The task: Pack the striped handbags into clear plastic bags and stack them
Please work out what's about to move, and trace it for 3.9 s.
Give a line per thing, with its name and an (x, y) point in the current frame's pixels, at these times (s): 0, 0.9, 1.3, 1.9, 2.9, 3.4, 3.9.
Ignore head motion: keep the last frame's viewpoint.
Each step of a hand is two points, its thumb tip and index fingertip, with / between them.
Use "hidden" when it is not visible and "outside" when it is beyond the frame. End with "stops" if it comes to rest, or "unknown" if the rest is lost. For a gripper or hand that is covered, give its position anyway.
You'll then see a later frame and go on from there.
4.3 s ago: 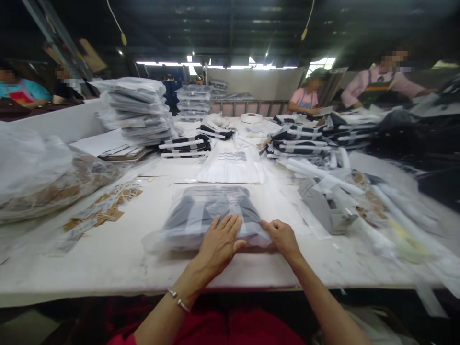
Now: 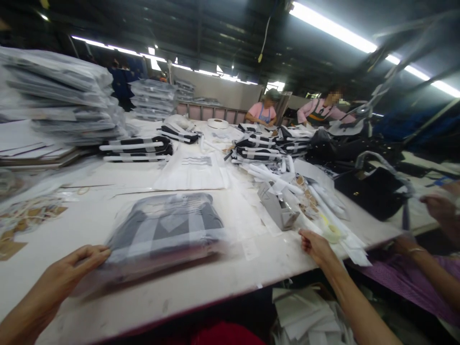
striped handbag in clear plastic bag: (169, 233) (163, 239) (165, 232) (165, 229) (163, 243) (102, 272) hidden
left hand: (112, 243)/(101, 259) (108, 259)/(99, 265) (106, 259)/(97, 264) (109, 250)/(103, 240) (73, 299)/(75, 271) outside unknown
right hand: (297, 227)/(302, 233) (126, 261)/(133, 239) (117, 261)/(121, 217) (164, 222)/(165, 203) (216, 239)/(222, 217) (175, 233)/(183, 223) (98, 199)/(109, 194)

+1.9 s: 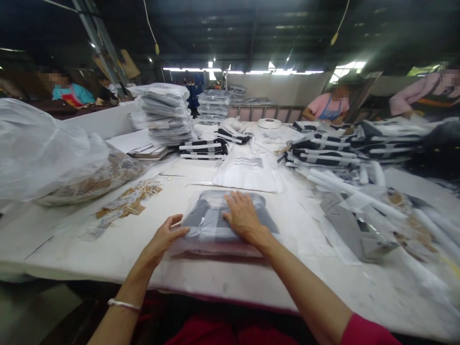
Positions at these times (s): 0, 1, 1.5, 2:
striped handbag in clear plastic bag: (224, 220) (224, 232) (185, 242) hidden
left hand: (189, 226)/(183, 218) (171, 254)/(168, 234) (126, 260)/(135, 240) unknown
right hand: (224, 214)/(224, 197) (273, 243)/(277, 222) (236, 226)/(238, 219) (183, 187)/(187, 184)

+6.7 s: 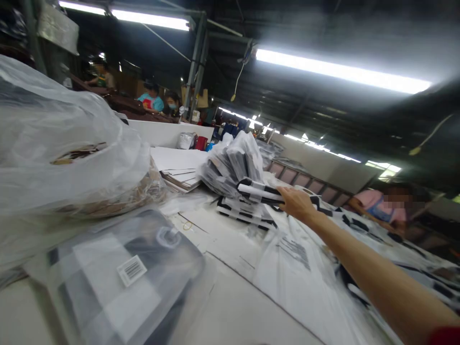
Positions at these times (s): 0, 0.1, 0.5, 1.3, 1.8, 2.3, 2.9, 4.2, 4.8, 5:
black striped handbag with coiled strap: (263, 193) (259, 193) (262, 181) outside hidden hidden hidden hidden hidden hidden
right hand: (282, 202)/(277, 191) (280, 201)/(274, 190) (275, 185)/(272, 178) outside unknown

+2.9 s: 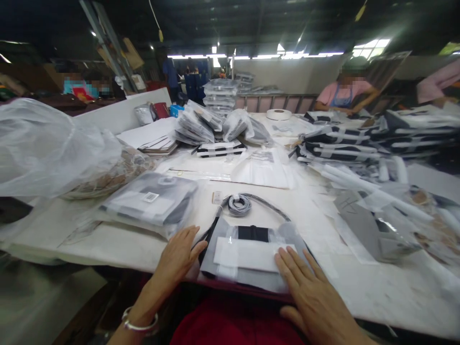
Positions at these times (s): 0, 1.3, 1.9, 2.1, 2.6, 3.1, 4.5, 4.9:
black striped handbag with coiled strap: (252, 254) (255, 253) (251, 258) (254, 260) (260, 260) (258, 279) (254, 254) (254, 254)
stack of flat plastic bags: (263, 168) (263, 168) (263, 168) (263, 168) (263, 168) (263, 168) (247, 161) (249, 158)
left hand: (207, 242)/(204, 230) (232, 286)/(258, 269) (274, 302)/(287, 257) (277, 295)/(290, 262) (216, 245)/(208, 228) (207, 245)/(208, 235) (225, 168)/(222, 171) (245, 176)/(244, 172)
right hand: (275, 295)/(268, 255) (287, 306)/(279, 305) (272, 204)/(275, 211) (275, 214)/(283, 222) (300, 232)/(299, 241) (307, 251)/(312, 261) (258, 184)/(258, 184) (259, 180)/(257, 182)

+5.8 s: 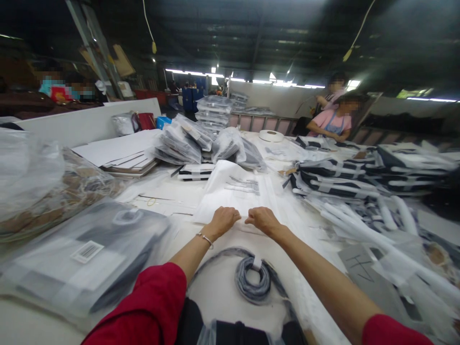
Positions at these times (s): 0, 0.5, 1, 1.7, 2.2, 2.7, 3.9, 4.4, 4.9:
clear plastic bag: (236, 194) (236, 191) (236, 192) (236, 194) (244, 203) (255, 198) (234, 233) (245, 239) (244, 273)
left hand: (239, 218)/(236, 218) (240, 213)/(237, 217) (244, 214)/(241, 219) (240, 215)/(241, 214) (227, 223)/(226, 219) (196, 169)/(201, 173) (234, 252)/(233, 264) (213, 263)/(214, 276) (181, 322)/(192, 323)
right hand: (247, 220)/(250, 220) (245, 215)/(250, 219) (248, 217)/(253, 219) (252, 221)/(252, 224) (279, 228)/(275, 226) (312, 200)/(324, 203) (261, 270)/(264, 261) (278, 268)/(289, 268) outside

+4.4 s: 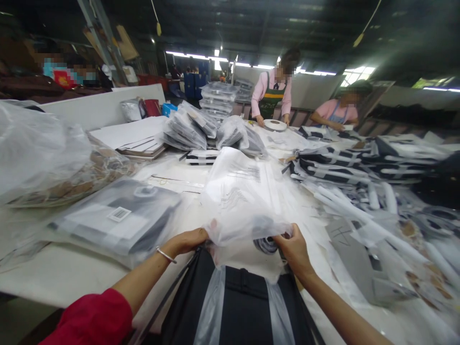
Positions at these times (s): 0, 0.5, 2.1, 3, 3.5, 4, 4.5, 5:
black striped handbag with coiled strap: (243, 307) (243, 307) (238, 269) (242, 254) (246, 260) (252, 270) (238, 267) (237, 267)
clear plastic bag: (246, 209) (245, 233) (240, 271) (237, 254) (241, 259) (248, 267) (240, 264) (241, 267)
left hand: (220, 224)/(221, 235) (198, 260)/(204, 265) (183, 298)/(180, 315) (245, 311)/(248, 302) unknown
right hand: (272, 232)/(281, 232) (298, 288)/(303, 290) unknown

